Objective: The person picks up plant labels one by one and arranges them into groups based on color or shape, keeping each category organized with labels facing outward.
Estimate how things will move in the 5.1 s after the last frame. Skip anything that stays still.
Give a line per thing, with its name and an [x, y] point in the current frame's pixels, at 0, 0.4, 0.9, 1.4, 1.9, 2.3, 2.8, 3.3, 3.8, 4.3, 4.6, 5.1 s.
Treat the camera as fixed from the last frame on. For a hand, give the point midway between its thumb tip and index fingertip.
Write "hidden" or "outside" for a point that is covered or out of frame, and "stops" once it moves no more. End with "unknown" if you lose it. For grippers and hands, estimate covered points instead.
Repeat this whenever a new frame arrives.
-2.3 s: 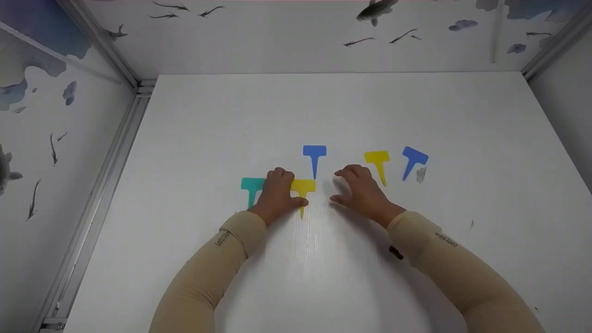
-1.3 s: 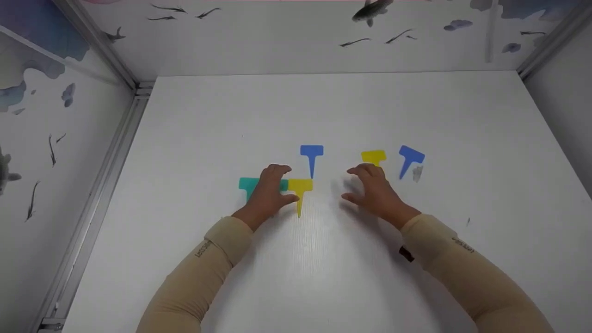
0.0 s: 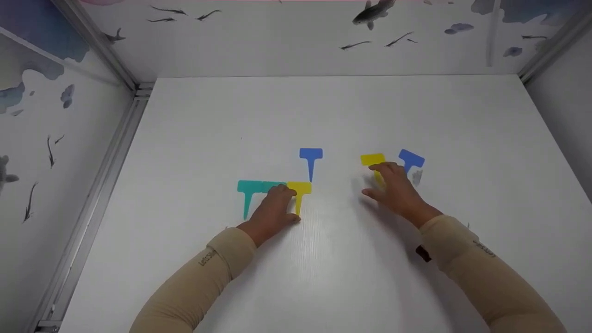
right hand: [370, 181] [377, 178] [384, 169] stops

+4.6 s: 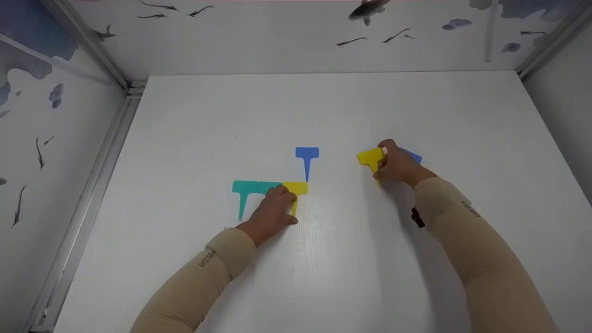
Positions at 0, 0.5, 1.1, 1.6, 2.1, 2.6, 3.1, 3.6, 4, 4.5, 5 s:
yellow T-shaped plant label: [372, 160] [373, 163] [371, 165] [364, 169] [355, 176] [349, 180] [342, 180] [336, 185] [330, 187] [324, 188] [321, 188]
right hand: [380, 163] [380, 163] [379, 165] [373, 170] [364, 176] [356, 181] [351, 180] [345, 185] [338, 188] [333, 188] [329, 189]

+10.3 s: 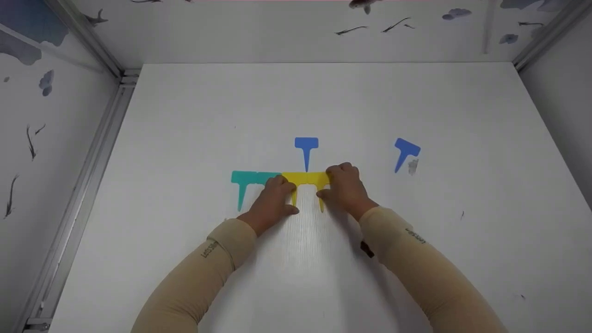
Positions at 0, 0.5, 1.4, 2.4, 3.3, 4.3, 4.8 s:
left hand: [303, 200] [303, 200] [306, 198] [324, 197] [329, 200] stops
right hand: [326, 184] [326, 183] [328, 181] [338, 180] [378, 177] [410, 158] [416, 155]

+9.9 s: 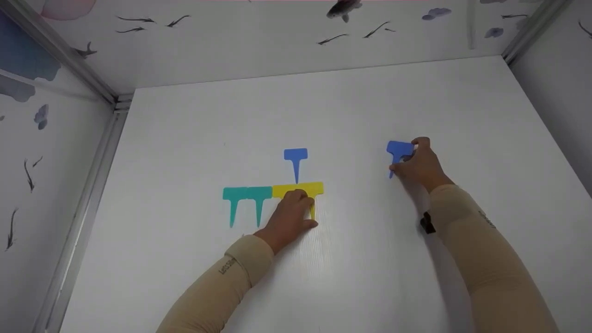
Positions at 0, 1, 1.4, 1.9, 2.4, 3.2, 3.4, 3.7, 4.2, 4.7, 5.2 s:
blue T-shaped plant label: [399, 153] [399, 153] [399, 154] [397, 157] [392, 159] [382, 165] [380, 166] [375, 168] [364, 173] [355, 178] [348, 183]
right hand: [405, 154] [408, 154] [409, 155] [407, 157] [401, 159] [392, 166] [389, 167] [385, 168] [374, 174] [364, 180] [357, 184]

